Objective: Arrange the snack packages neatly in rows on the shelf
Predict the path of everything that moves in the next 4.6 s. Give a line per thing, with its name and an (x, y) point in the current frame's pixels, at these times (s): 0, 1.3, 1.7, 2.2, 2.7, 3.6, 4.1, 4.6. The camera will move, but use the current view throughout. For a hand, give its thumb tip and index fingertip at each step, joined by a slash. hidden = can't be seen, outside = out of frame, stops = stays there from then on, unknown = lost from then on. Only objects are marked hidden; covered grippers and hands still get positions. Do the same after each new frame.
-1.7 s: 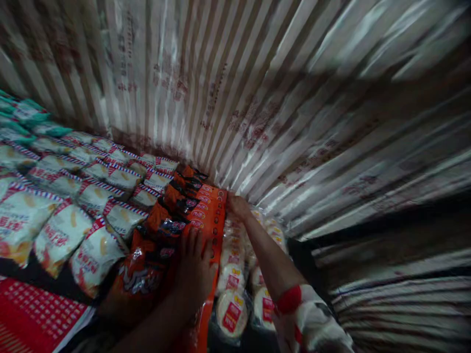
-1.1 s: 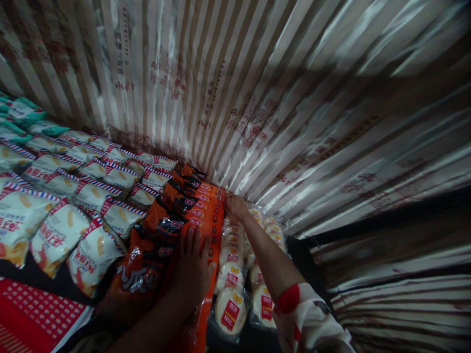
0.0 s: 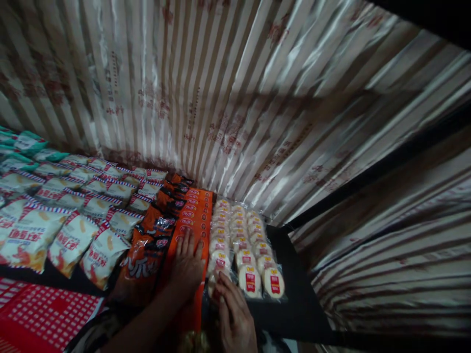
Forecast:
long orange snack stick packet: (183, 277) (178, 292) (180, 292) (182, 288) stops
left hand: (206, 259)/(203, 240) (186, 311)/(188, 284) (185, 303)/(188, 277) (186, 271)/(185, 253) (186, 272)/(184, 252) (195, 239)/(194, 226) stops
right hand: (223, 300)/(213, 284) outside outside (221, 344)/(207, 315) (209, 306)/(197, 283) (201, 261)/(199, 246) (199, 256)/(197, 241) (204, 232)/(202, 225)

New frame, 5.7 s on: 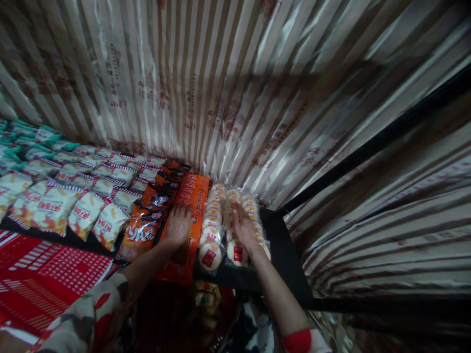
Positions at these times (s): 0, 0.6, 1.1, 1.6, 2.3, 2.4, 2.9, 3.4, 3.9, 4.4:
round rice cracker pack with red label: (210, 256) (211, 240) (211, 236) (212, 236) (210, 237) (209, 244) (210, 257) (208, 253) (209, 245) (212, 249)
left hand: (193, 218)/(191, 206) (226, 261)/(227, 244) (224, 260)/(226, 244) (224, 259)/(226, 243) (222, 267)/(225, 250) (217, 273)/(224, 257) (211, 289)/(219, 271) (212, 282)/(218, 265) (210, 276)/(216, 258) (208, 223)/(213, 216)
right hand: (235, 210)/(231, 205) (213, 198)/(215, 192) (214, 198)/(215, 192) (213, 199)/(214, 192) (218, 207)/(218, 198) (225, 217)/(225, 206) (242, 267)/(243, 251) (222, 266)/(218, 251) (216, 258)/(213, 245) (235, 220)/(231, 212)

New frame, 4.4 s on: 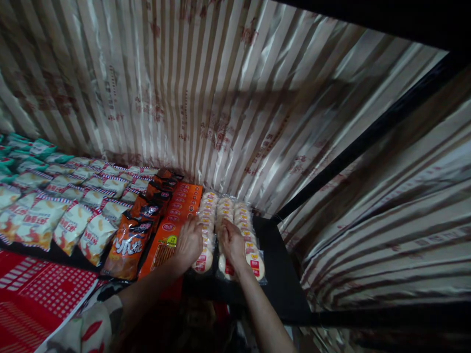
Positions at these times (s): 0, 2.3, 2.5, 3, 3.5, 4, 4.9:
right hand: (225, 229)/(221, 221) (215, 195)/(213, 197) (215, 197)/(213, 198) (216, 197)/(214, 199) (216, 200)/(214, 201) (216, 199)/(212, 201) (217, 197)/(214, 194)

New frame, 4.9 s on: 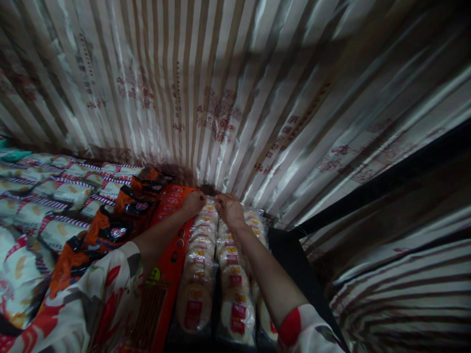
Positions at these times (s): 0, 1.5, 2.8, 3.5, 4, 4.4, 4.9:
left hand: (203, 200)/(205, 201) (198, 209)/(198, 208) (196, 208)/(199, 208) (196, 215)/(197, 213) (195, 214)/(197, 213) (195, 215)/(198, 213) (194, 215)/(191, 215)
right hand: (217, 203)/(214, 200) (216, 212)/(213, 211) (215, 221)/(213, 221) (215, 218)/(215, 217) (213, 233)/(211, 233) (216, 231)/(213, 233) (217, 223)/(216, 222)

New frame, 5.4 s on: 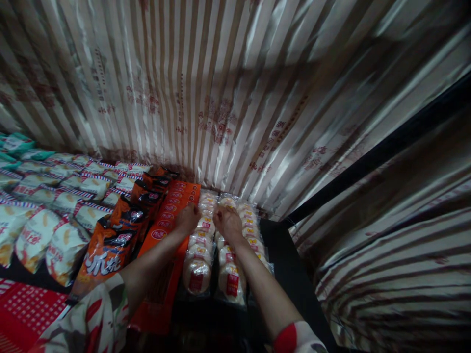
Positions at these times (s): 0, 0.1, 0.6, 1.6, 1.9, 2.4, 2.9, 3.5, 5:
left hand: (198, 213)/(197, 212) (197, 213)/(197, 213) (196, 213)/(196, 212) (196, 214)/(196, 214) (195, 212)/(194, 213) (195, 220)/(193, 220) (194, 220)/(193, 220) (195, 220)/(193, 221) (195, 236)/(196, 230)
right hand: (217, 215)/(216, 215) (216, 215)/(215, 214) (212, 228)/(209, 227) (215, 225)/(214, 223) (215, 223)/(213, 222) (215, 225)/(214, 220) (211, 243)/(210, 239) (212, 236)/(210, 235) (212, 239)/(213, 234)

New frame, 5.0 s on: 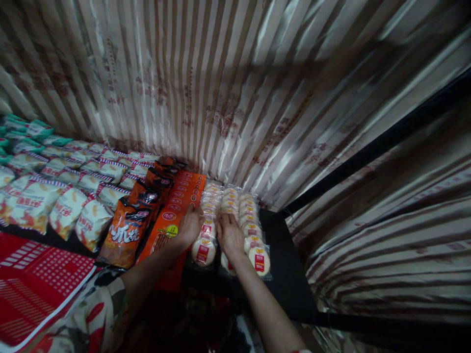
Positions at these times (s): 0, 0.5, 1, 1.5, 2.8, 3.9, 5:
round rice cracker pack with red label: (203, 252) (203, 252) (203, 252) (204, 247) (205, 241) stops
round rice cracker pack with red label: (227, 262) (227, 262) (227, 262) (227, 262) (231, 262) (205, 258) (201, 255)
left hand: (202, 219)/(203, 214) (201, 218)/(202, 215) (201, 218)/(202, 214) (201, 218)/(202, 214) (205, 258)/(209, 252) (200, 238)/(204, 233) (197, 241)/(201, 233)
right hand: (218, 222)/(217, 218) (215, 233)/(214, 220) (212, 239)/(213, 233) (214, 232)/(211, 228) (235, 269)/(240, 257) (212, 269)/(222, 246) (210, 255)/(216, 241)

